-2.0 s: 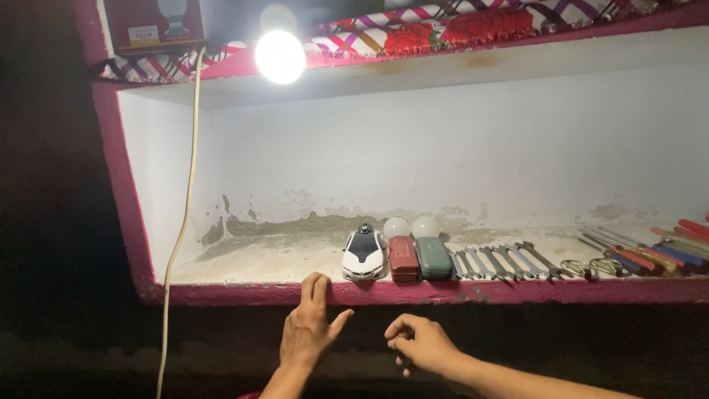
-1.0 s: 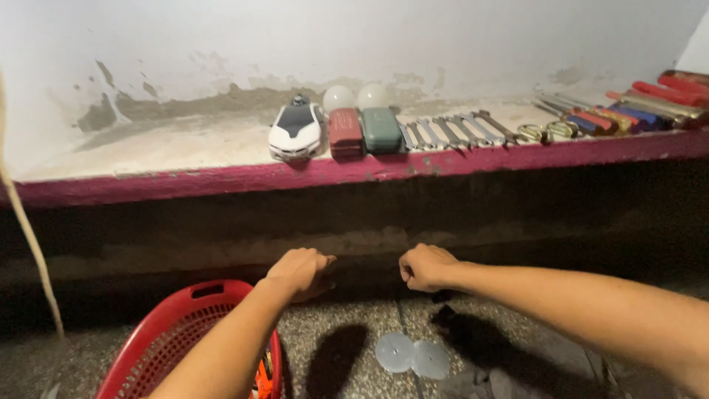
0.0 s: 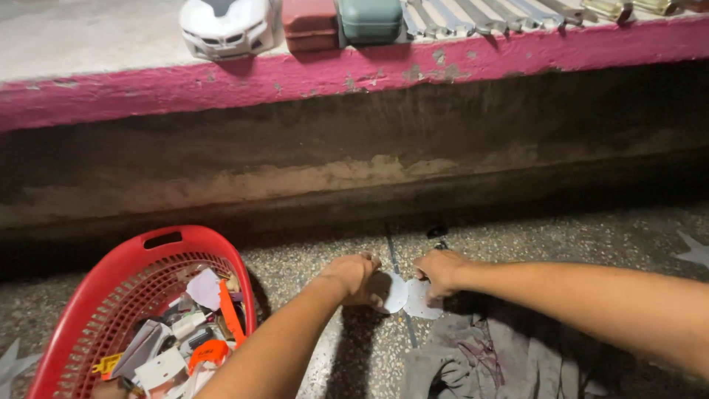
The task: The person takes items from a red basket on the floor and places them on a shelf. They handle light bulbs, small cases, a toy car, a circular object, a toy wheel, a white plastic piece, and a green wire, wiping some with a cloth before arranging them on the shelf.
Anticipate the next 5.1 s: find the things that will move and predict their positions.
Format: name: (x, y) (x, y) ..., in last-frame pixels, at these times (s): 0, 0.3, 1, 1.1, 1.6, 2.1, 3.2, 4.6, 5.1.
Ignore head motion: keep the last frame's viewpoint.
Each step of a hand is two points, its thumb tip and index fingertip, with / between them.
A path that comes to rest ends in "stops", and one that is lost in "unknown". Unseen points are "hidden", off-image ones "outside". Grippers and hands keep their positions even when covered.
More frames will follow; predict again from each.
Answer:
round white LED disc: (392, 293) (390, 295) (389, 294) (389, 295) (382, 281) (370, 259) (244, 198) (76, 88) (48, 59)
white perforated LED plate: (421, 299) (415, 299) (412, 298) (412, 297) (411, 299) (413, 276) (286, 194) (119, 84) (56, 47)
left hand: (377, 306)/(373, 273) (379, 314)/(378, 273) (380, 319)/(379, 275) (379, 320)/(380, 272) (381, 310)/(370, 263) (362, 249)/(376, 257) (269, 196)/(271, 181) (72, 82)/(94, 67) (41, 55)/(57, 38)
right hand: (430, 305)/(423, 277) (421, 312)/(417, 278) (418, 313)/(411, 274) (418, 315)/(410, 274) (418, 314)/(411, 275) (408, 261)/(414, 255) (310, 180)/(317, 161) (170, 85)/(177, 100) (149, 81)/(163, 101)

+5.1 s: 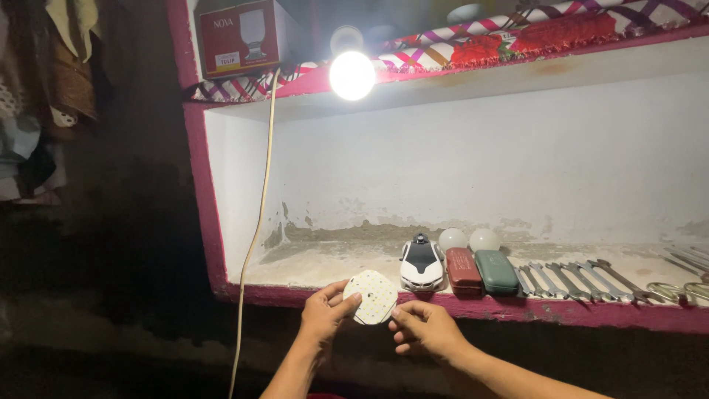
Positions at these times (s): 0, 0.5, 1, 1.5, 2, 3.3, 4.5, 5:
round white LED disc: (368, 301) (367, 281) (376, 285) stops
white perforated LED plate: (371, 296) (370, 278) (377, 282) stops
left hand: (361, 297)/(360, 285) (361, 278)/(347, 269) (375, 293)/(355, 278) (378, 291)/(360, 278) (376, 289)/(354, 277) (385, 297)/(372, 303) outside outside
right hand: (395, 311)/(393, 319) (379, 291)/(373, 302) (391, 290)/(383, 300) (396, 292)/(389, 303) (399, 295)/(405, 291) (419, 306)/(424, 297) outside outside

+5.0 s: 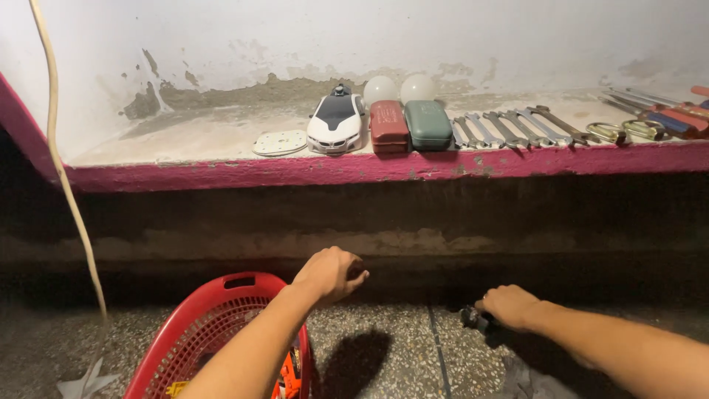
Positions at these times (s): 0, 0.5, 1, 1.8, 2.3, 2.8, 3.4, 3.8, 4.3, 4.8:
black toy wheels on an axle: (479, 321) (365, 286) (249, 206) (234, 87) (267, 91) (292, 96) (292, 97) (281, 93) (288, 92) (288, 92)
left hand: (366, 275)/(359, 265) (329, 286)/(327, 242) (230, 233)/(237, 196) (249, 113)/(209, 94) (278, 113)/(248, 80) (288, 120)/(286, 93) (294, 114)/(288, 96) (274, 112)/(269, 94) (228, 190)/(216, 200) (157, 343)/(157, 331)
right hand: (497, 318)/(485, 317) (419, 287)/(392, 281) (310, 195)/(279, 178) (305, 40)/(309, 18) (302, 50)/(302, 44) (311, 36)/(315, 37) outside/(354, 4) (345, 8)/(348, 16) (245, 230)/(247, 221) (254, 311)/(249, 303)

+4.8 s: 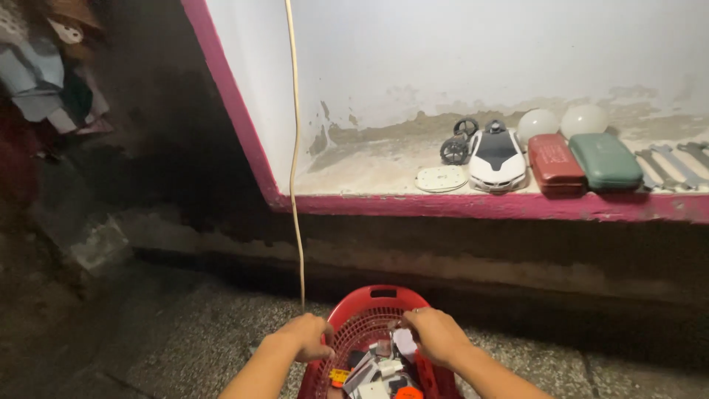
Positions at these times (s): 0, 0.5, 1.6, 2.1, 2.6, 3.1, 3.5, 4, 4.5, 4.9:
white plastic holder piece: (389, 367) (389, 367) (370, 319) (377, 318) (370, 347) hidden hidden hidden (494, 348) (541, 369)
flat orange plastic piece: (427, 349) (427, 349) hidden hidden (410, 389) (400, 372) (405, 361) stops
long white item with orange end: (408, 393) hidden (377, 359) (380, 375) (379, 371) (379, 371) (379, 371) hidden hidden hidden
left hand: (331, 356)/(329, 345) outside/(377, 369) (371, 324)/(364, 320) (375, 316)/(371, 304) (371, 344)/(370, 327) (365, 367)/(370, 353) (363, 392)/(375, 364) (407, 369)/(403, 359) (504, 355)/(502, 339) (555, 364)/(559, 352)
right hand: (411, 343)/(405, 334) outside/(403, 389) (418, 353)/(428, 352) (426, 382)/(424, 375) outside/(409, 370) (417, 335)/(408, 314) (434, 339)/(429, 328) (538, 378)/(531, 359) outside (670, 391)/outside

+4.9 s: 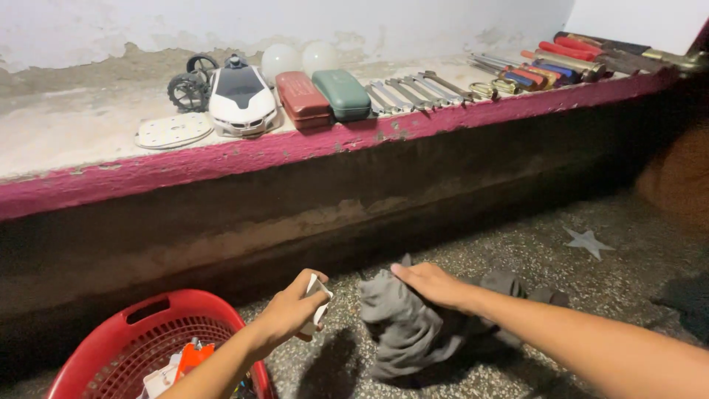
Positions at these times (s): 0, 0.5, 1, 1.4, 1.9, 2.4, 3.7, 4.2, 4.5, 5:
white plastic holder piece: (317, 304) (295, 323) (306, 319) (292, 318) (299, 312) (306, 325) (309, 290) (315, 281) (342, 282) (326, 268)
grey cloth: (421, 327) (378, 342) outside hidden hidden hidden outside hidden hidden outside
left hand: (326, 294)/(326, 281) (300, 304)/(311, 295) (302, 293)/(318, 294) (285, 277)/(314, 297) (286, 273)/(314, 284) (287, 278)/(309, 288) (273, 262)/(311, 296) (301, 252)/(328, 285) (320, 245)/(350, 283) (309, 239)/(332, 276)
right hand: (394, 273)/(391, 283) (467, 340)/(451, 324) (354, 274)/(342, 263) (325, 309)/(311, 288) (311, 341)/(305, 299) (306, 297)/(301, 266) (371, 238)/(348, 247) (330, 269)/(329, 265) (360, 240)/(349, 257) (356, 232)/(352, 240)

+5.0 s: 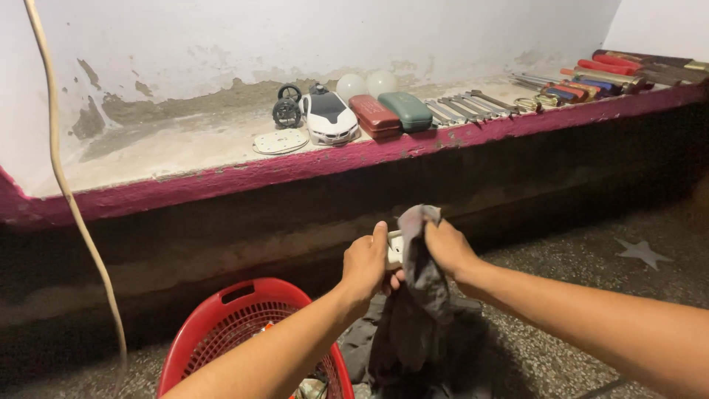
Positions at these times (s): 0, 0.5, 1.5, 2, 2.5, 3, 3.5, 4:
white plastic holder piece: (394, 249) (385, 225) (360, 250) (350, 256) (358, 256) (348, 248) (224, 124) (166, 122)
grey cloth: (419, 299) (416, 296) (382, 257) (366, 247) (361, 244) (362, 231) (361, 228) (378, 306)
left hand: (381, 224)/(399, 256) (404, 221)/(398, 235) (357, 253)/(357, 250) (341, 256)/(346, 246) (323, 243)/(321, 240) (305, 235)/(299, 238) (201, 122)/(187, 130) (277, 253)/(271, 259)
right hand: (417, 223)/(411, 232) (412, 229)/(410, 239) (366, 202)/(368, 229) (352, 227)/(349, 234) (350, 234)/(349, 237) (349, 229)/(349, 233) (353, 230)/(360, 228) (340, 232)/(348, 221)

